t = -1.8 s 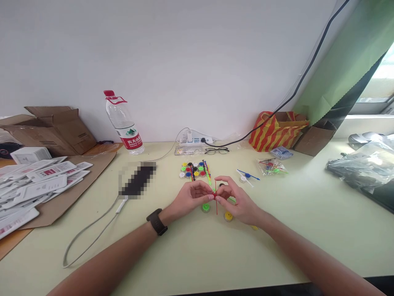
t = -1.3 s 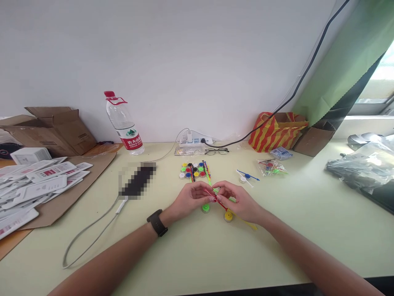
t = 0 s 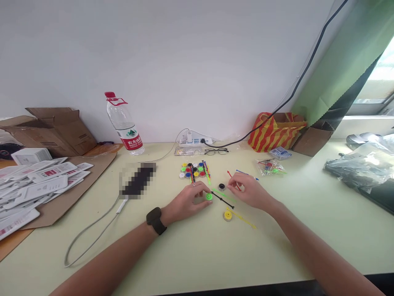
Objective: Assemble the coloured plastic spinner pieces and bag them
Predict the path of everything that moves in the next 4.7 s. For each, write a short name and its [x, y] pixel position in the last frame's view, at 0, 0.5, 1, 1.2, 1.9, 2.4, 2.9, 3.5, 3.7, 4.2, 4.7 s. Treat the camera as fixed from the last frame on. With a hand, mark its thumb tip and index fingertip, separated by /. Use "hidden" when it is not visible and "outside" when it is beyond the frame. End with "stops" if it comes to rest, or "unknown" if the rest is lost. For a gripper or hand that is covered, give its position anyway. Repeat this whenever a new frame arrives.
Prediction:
green spinner arrow: [220, 192] [223, 189] [225, 184] [220, 188] [211, 193] [211, 195] [211, 197] [212, 197] [216, 197] [214, 191] [214, 190]
left hand: [211, 203]/[211, 197] [215, 199]/[212, 192] [217, 201]/[211, 197] [217, 201]/[211, 196] [217, 199]/[218, 195] [217, 200]/[217, 194] [216, 202]/[215, 200] [214, 197]/[212, 198] [214, 198]/[212, 192] [213, 194]/[211, 189] [213, 194]/[211, 190]
right hand: [231, 186]/[232, 190] [227, 191]/[228, 195] [224, 185]/[230, 188] [221, 188]/[221, 191] [218, 197]/[215, 199] [220, 199]/[216, 201] [220, 201]/[217, 202] [220, 194]/[217, 196] [224, 190]/[219, 187] [225, 189]/[225, 168] [221, 192]/[224, 187]

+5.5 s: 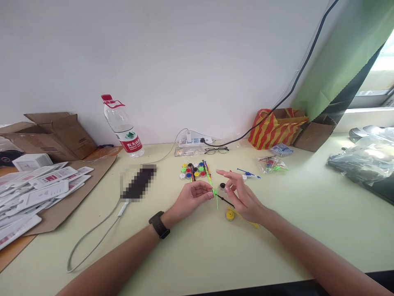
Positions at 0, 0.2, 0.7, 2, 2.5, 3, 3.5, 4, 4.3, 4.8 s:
green round spinner base: [215, 192] [214, 192] [215, 193] [214, 192] [213, 191] [216, 195] [236, 173] [243, 175] stops
green spinner arrow: [216, 194] [215, 192] [217, 195] [215, 194] [213, 191] [217, 196] [236, 173] [244, 174] stops
left hand: [215, 195]/[212, 191] [214, 196]/[212, 191] [215, 196]/[213, 192] [214, 196]/[211, 193] [213, 192]/[211, 190] [215, 197]/[214, 193] [221, 212]/[226, 199] [219, 211]/[224, 202] [218, 210]/[223, 202] [214, 204]/[221, 203]
right hand: [228, 189]/[222, 181] [226, 189]/[224, 188] [220, 197]/[221, 192] [219, 196]/[224, 192] [223, 192]/[219, 177] [218, 201]/[215, 183] [234, 178]/[233, 172] [241, 180]/[243, 176] [244, 181]/[240, 177] [235, 181]/[232, 183]

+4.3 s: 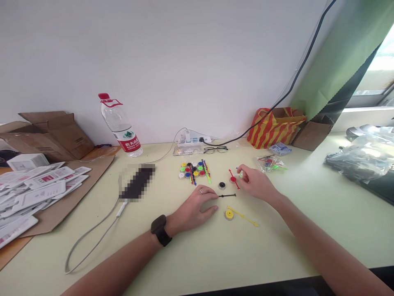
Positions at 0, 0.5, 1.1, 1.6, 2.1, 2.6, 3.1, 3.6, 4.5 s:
black round spinner base: [222, 185] [222, 185] [222, 184] [218, 188] [217, 192] stops
black spinner arrow: [224, 196] [225, 200] [223, 202] [214, 191] [218, 187] [218, 190] stops
left hand: [217, 209]/[222, 202] [214, 203]/[220, 202] [213, 201]/[220, 202] [207, 191]/[214, 187] [208, 190]/[214, 191] [207, 193]/[220, 194] [210, 196]/[222, 190] [212, 201]/[221, 194] [206, 188]/[208, 177]
right hand: [243, 180]/[240, 176] [234, 180]/[232, 182] [227, 190]/[220, 185] [221, 193]/[216, 194] [224, 189]/[219, 189] [224, 192]/[219, 195] [222, 189]/[219, 193] [222, 190]/[221, 195] [229, 181]/[231, 187]

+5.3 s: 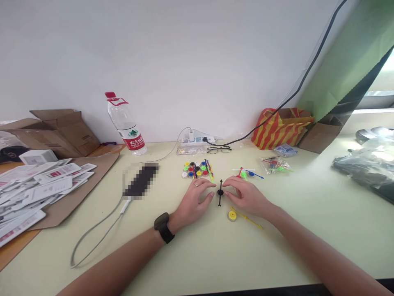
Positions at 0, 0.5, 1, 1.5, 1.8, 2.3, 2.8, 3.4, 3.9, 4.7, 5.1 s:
black round spinner base: [220, 192] [220, 196] [219, 196] [219, 196] [219, 196] [219, 196] [220, 197] [220, 197] [227, 189] [232, 183] [232, 183]
black spinner arrow: [220, 192] [221, 192] [220, 194] [221, 196] [220, 196] [218, 195] [221, 197] [219, 199] [226, 188] [228, 184] [228, 184]
yellow round spinner base: [232, 215] [232, 215] [232, 215] [232, 215] [232, 215] [232, 215] [232, 215] [232, 215] [232, 215] [222, 207] [215, 198]
left hand: [213, 193]/[218, 188] [221, 204]/[228, 196] [222, 210]/[225, 191] [221, 209]/[226, 195] [219, 201]/[220, 187] [214, 194]/[216, 185] [215, 194]/[216, 186] [213, 192]/[216, 186] [219, 202]/[222, 196] [224, 214]/[228, 208] [220, 203]/[220, 197]
right hand: [228, 193]/[222, 190] [229, 190]/[221, 185] [228, 188]/[222, 188] [229, 189]/[223, 186] [229, 185]/[224, 191] [224, 197]/[217, 197] [227, 187]/[224, 186] [225, 200]/[218, 195] [231, 190]/[230, 191] [245, 220]/[242, 211] [244, 221]/[237, 212]

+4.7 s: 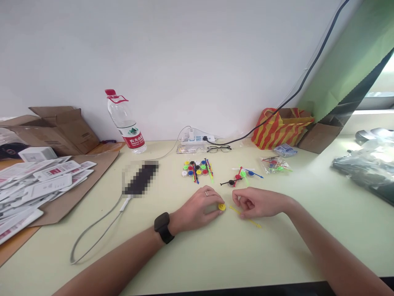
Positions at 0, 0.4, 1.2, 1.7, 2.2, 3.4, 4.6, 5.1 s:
yellow round spinner base: [222, 206] [214, 197] [215, 196] [215, 196] [215, 194] [214, 198] [216, 189] [217, 191]
yellow spinner arrow: [246, 217] [245, 218] [236, 196] [230, 189] [223, 189] [216, 197] [218, 193] [218, 192]
left hand: [223, 213]/[228, 207] [219, 203]/[219, 196] [220, 199]/[221, 197] [221, 201]/[221, 197] [220, 199]/[220, 196] [217, 200]/[219, 198] [216, 191]/[215, 189] [217, 195]/[216, 192]
right hand: [244, 219]/[242, 211] [243, 220]/[236, 211] [233, 197]/[225, 187] [226, 195]/[227, 189] [225, 189]/[225, 191] [224, 197]/[222, 200] [233, 184]/[226, 172] [223, 194]/[222, 187]

